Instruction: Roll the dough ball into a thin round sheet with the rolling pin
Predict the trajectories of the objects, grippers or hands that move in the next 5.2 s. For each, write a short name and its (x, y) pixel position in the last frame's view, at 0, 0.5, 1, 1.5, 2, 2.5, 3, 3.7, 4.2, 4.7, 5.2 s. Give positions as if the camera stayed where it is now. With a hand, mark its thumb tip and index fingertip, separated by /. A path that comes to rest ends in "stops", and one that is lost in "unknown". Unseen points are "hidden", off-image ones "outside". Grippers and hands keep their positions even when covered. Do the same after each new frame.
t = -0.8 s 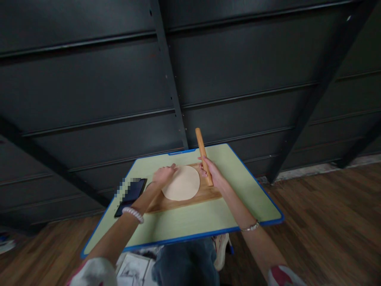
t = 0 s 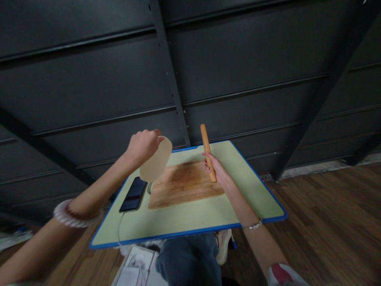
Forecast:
wooden rolling pin: (208, 153) (213, 153) (207, 155) (206, 155) (183, 165) (189, 179) (191, 179) (188, 169) (190, 176) (186, 187) (184, 192)
round dough sheet: (156, 160) (180, 179) stops
left hand: (163, 139)/(159, 141) (206, 167)/(207, 168) (193, 175)/(195, 167) (202, 197)/(204, 181) (174, 204)/(184, 197) (178, 174)/(178, 167) (181, 174)/(180, 166) (179, 158)/(177, 157) (179, 169)/(181, 164) (172, 185)/(176, 177) (164, 197)/(171, 190)
right hand: (207, 153)/(204, 154) (209, 152)/(208, 154) (205, 155)/(204, 156) (204, 156)/(202, 157) (191, 170)/(194, 166) (197, 170)/(199, 169) (197, 178)/(199, 168) (194, 151)/(197, 150) (198, 168)/(202, 161) (199, 198)/(198, 185) (204, 203)/(199, 190)

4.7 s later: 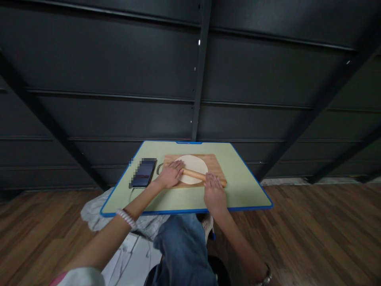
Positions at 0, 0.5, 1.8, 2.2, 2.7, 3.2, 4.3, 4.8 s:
wooden rolling pin: (195, 175) (194, 179) (179, 163) (177, 160) (178, 166) (182, 169) (189, 174) (191, 165)
left hand: (182, 170)/(184, 165) (175, 179)/(180, 175) (176, 158)/(167, 156) (174, 154)/(168, 156) (187, 164)/(175, 155) (199, 175)/(182, 163) (189, 186)/(183, 171) (190, 165)/(184, 155)
right hand: (207, 184)/(206, 174) (211, 189)/(206, 179) (176, 151)/(175, 149) (171, 146)/(169, 145) (184, 156)/(183, 152) (198, 160)/(195, 157) (204, 177)/(203, 170) (195, 164)/(200, 156)

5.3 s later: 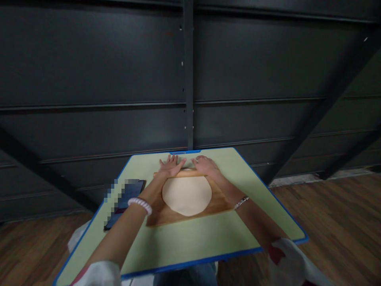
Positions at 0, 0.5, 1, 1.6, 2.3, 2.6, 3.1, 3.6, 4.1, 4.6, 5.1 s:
wooden rolling pin: (186, 173) (186, 171) (186, 182) (184, 197) (182, 205) (182, 207) (181, 207) (184, 208) (178, 197) (179, 200) (186, 209)
left hand: (184, 160)/(178, 156) (183, 157)/(176, 153) (178, 175)/(179, 166) (169, 199)/(174, 188) (160, 220)/(171, 204) (162, 221)/(171, 205) (162, 216)/(168, 205) (173, 220)/(172, 201) (175, 203)/(162, 189) (180, 212)/(165, 197) (194, 234)/(186, 211)
right hand: (192, 159)/(196, 160) (193, 157)/(197, 157) (191, 177)/(193, 169) (190, 206)/(185, 193) (188, 211)/(178, 200) (192, 215)/(178, 206) (197, 208)/(189, 199) (205, 205)/(195, 198) (183, 188)/(178, 183) (183, 185)/(178, 179) (200, 193)/(194, 191)

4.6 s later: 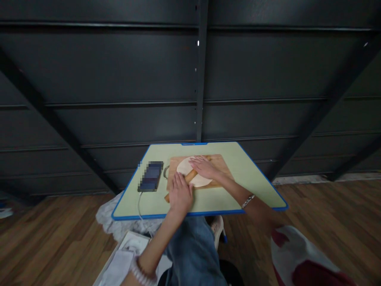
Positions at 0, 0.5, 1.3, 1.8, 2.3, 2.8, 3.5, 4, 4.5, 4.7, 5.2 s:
wooden rolling pin: (189, 177) (195, 182) (202, 179) (205, 169) (202, 175) (202, 174) (201, 161) (202, 161) (204, 167) (203, 171) (198, 175)
left hand: (190, 184)/(179, 173) (201, 197)/(195, 182) (198, 182)/(198, 170) (205, 165)/(203, 160) (200, 171)/(201, 165) (198, 175)/(198, 164) (204, 149)/(200, 151) (201, 152)/(198, 150) (201, 164)/(198, 158) (197, 169)/(196, 162) (191, 183)/(191, 173)
right hand: (192, 166)/(188, 162) (206, 171)/(201, 171) (213, 188)/(214, 176) (213, 162)/(216, 159) (201, 191)/(207, 177) (202, 181)/(210, 169) (206, 150)/(206, 151) (209, 150)/(210, 152) (209, 170)/(213, 163) (210, 179)/(211, 169) (211, 187)/(209, 176)

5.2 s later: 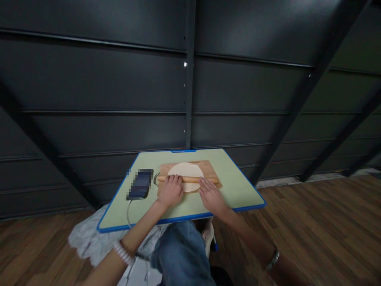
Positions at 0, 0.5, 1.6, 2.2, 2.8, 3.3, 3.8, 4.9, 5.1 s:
wooden rolling pin: (188, 180) (185, 172) (182, 164) (185, 172) (184, 178) (176, 174) (171, 171) (186, 173) (188, 173)
left hand: (182, 188)/(182, 179) (189, 177)/(178, 165) (181, 159)/(179, 158) (187, 179)/(184, 168) (188, 189)/(182, 178) (176, 177)/(171, 170) (176, 178)/(169, 168) (197, 185)/(186, 172) (195, 185)/(187, 172)
right hand: (201, 191)/(198, 181) (195, 170)/(194, 163) unknown

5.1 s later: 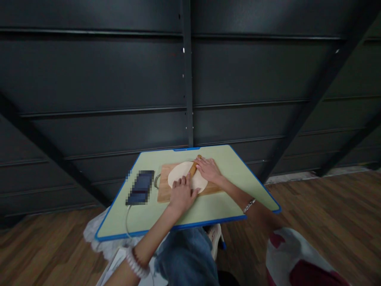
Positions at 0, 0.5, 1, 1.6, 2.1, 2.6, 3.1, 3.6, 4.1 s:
wooden rolling pin: (190, 174) (191, 175) (198, 176) (203, 179) (208, 180) (214, 185) (214, 180) (207, 168) (203, 166)
left hand: (198, 188)/(189, 174) (199, 188)/(189, 174) (208, 192)/(200, 176) (213, 201)/(213, 184) (205, 201)/(210, 178) (203, 192)/(203, 187) (204, 185)/(200, 172) (203, 164)/(197, 158) (200, 158)/(193, 154)
right hand: (198, 166)/(195, 161) (183, 160)/(187, 159) unknown

